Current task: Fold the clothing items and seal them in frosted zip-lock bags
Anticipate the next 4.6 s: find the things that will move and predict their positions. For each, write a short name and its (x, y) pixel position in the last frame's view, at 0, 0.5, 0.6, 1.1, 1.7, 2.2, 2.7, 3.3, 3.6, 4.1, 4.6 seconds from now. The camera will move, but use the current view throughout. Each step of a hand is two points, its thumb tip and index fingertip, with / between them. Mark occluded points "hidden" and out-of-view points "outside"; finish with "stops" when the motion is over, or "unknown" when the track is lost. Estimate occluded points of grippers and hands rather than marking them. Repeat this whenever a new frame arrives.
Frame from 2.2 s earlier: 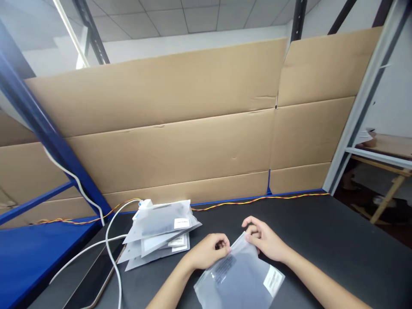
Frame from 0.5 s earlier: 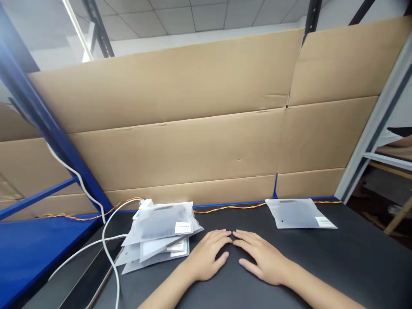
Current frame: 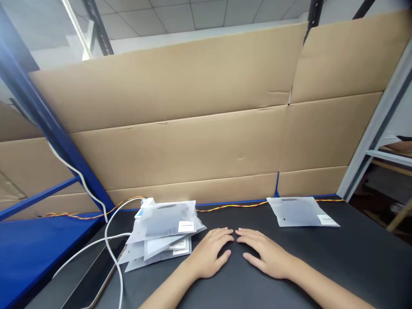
frosted zip-lock bag with label: (165, 221) (167, 220) (169, 220) (237, 258) (257, 290) (236, 273) (244, 278) (254, 291) (273, 268) (243, 217) (244, 225)
navy blue underwear: hidden hidden hidden hidden hidden hidden hidden (258, 251) (266, 221) (307, 268) (278, 296)
left hand: (229, 253)/(237, 242) (195, 232)/(198, 217) (187, 226)/(187, 211) (234, 273)/(250, 270) (237, 252)/(238, 252) (217, 227)/(213, 236) (219, 231)/(218, 240) (232, 245)/(233, 243) (239, 267)/(255, 263) (234, 238)/(239, 228) outside/(273, 295)
right hand: (247, 257)/(237, 242) (248, 256)/(238, 243) (248, 256)/(238, 243) (256, 230)/(247, 240) (251, 256)/(246, 249) (267, 264)/(274, 266) (257, 250)/(250, 248) (259, 262)/(256, 257) (272, 218)/(272, 217) (314, 251)/(306, 237) (293, 292)/(288, 272)

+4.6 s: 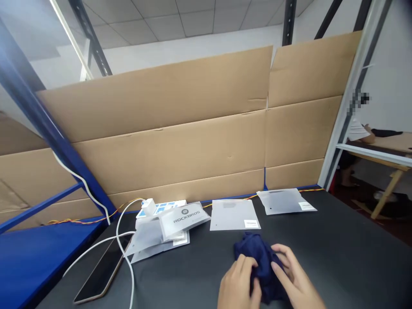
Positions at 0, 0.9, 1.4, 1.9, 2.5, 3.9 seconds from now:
navy blue underwear: (259, 264) (240, 276) (242, 275) (248, 288) (236, 267) (236, 267)
left hand: (254, 284)/(258, 269) (188, 276)/(187, 271) (201, 278)/(203, 280) (213, 299)/(223, 283) (216, 222)/(219, 225) (216, 224)/(217, 229)
right hand: (273, 263)/(271, 250) (289, 270)/(286, 259) (295, 263)/(291, 261) (308, 307)/(299, 294) (264, 212)/(263, 217) (267, 218)/(267, 224)

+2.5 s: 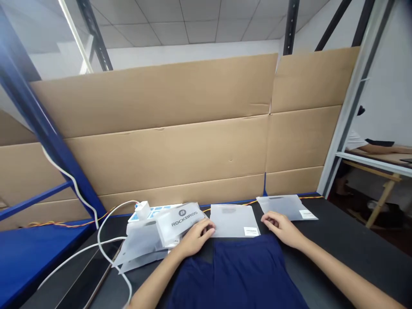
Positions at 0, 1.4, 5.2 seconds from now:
navy blue underwear: (237, 276) (237, 276) (256, 270)
left hand: (215, 229)/(217, 232) (214, 231)/(215, 237) outside/(280, 297)
right hand: (264, 219)/(263, 224) (268, 225)/(268, 232) unknown

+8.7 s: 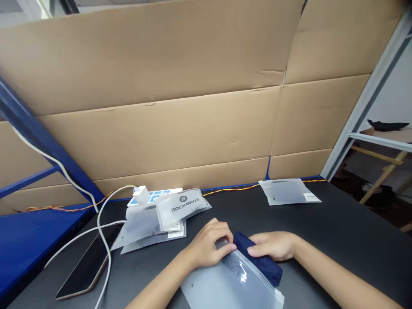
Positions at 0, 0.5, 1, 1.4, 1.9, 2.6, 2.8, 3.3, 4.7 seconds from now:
frosted zip-lock bag with label: (232, 286) (235, 274) (235, 272) (235, 271) (234, 264) (248, 274) (244, 266) (234, 272) (288, 185)
navy blue underwear: (256, 260) (247, 236) hidden hidden hidden hidden hidden hidden hidden
left hand: (237, 247)/(232, 248) (227, 230)/(226, 233) (222, 226)/(221, 229) (222, 225)/(220, 229) (220, 221)/(218, 225) (232, 246)/(230, 241) (230, 240)/(228, 243) (228, 221)/(232, 231) (222, 228)/(223, 234)
right hand: (249, 249)/(241, 258) (245, 227)/(238, 223) (247, 224)/(241, 241) (248, 216)/(242, 242) (246, 229)/(246, 231) (247, 231)/(243, 231) (251, 228)/(249, 222) (234, 234)/(231, 222) (301, 168)/(304, 169)

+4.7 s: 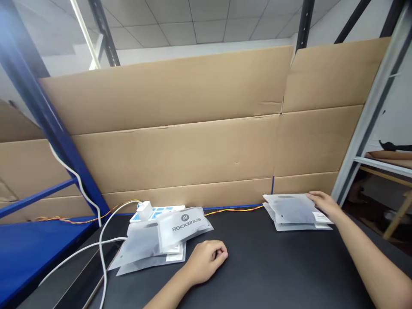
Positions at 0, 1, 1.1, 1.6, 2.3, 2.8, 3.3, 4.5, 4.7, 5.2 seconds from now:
frosted ROCKBROS logo bag: (183, 226) (183, 226) (183, 226) (183, 226) (187, 225) (266, 293) outside (236, 300) (240, 297) (234, 265)
black underwear: hidden hidden hidden hidden hidden hidden hidden (252, 275) (246, 249) (272, 236)
left hand: (225, 253)/(225, 260) (227, 261)/(233, 248) (227, 261)/(233, 248) (221, 254)/(228, 245) (195, 231)/(200, 230) (249, 293)/(253, 274) (239, 262)/(238, 268) (221, 239)/(221, 246) (224, 247)/(228, 236) (226, 267)/(231, 245)
right hand: (308, 191)/(312, 192) (244, 251)/(236, 238) (244, 251)/(236, 238) (245, 250)/(237, 238) (254, 242)/(248, 235) (249, 245)/(249, 252) (236, 262)/(240, 268) (245, 299)/(238, 284) (250, 260)/(244, 252) (278, 234)/(277, 222)

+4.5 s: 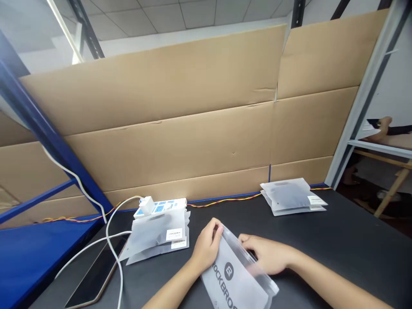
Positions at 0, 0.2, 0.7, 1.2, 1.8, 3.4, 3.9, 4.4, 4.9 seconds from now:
frosted ROCKBROS logo bag: (237, 276) (241, 274) (235, 247) (217, 211) (215, 214) stops
black underwear: (252, 255) (245, 233) (269, 220) (267, 241) (251, 263) (246, 293) (239, 269) stops
left hand: (221, 226)/(222, 232) (224, 233)/(227, 222) (227, 250)/(231, 231) (216, 214)/(218, 207) (217, 265)/(220, 255) outside (216, 227)/(217, 227) (212, 221)/(215, 225) (212, 220)/(214, 227)
right hand: (245, 275)/(238, 263) (248, 242)/(243, 236) (274, 217)/(273, 207) (276, 237)/(271, 231) (282, 262)/(278, 255) outside/(303, 301) (266, 217)/(263, 215) (266, 216)/(263, 218) (272, 213)/(265, 213)

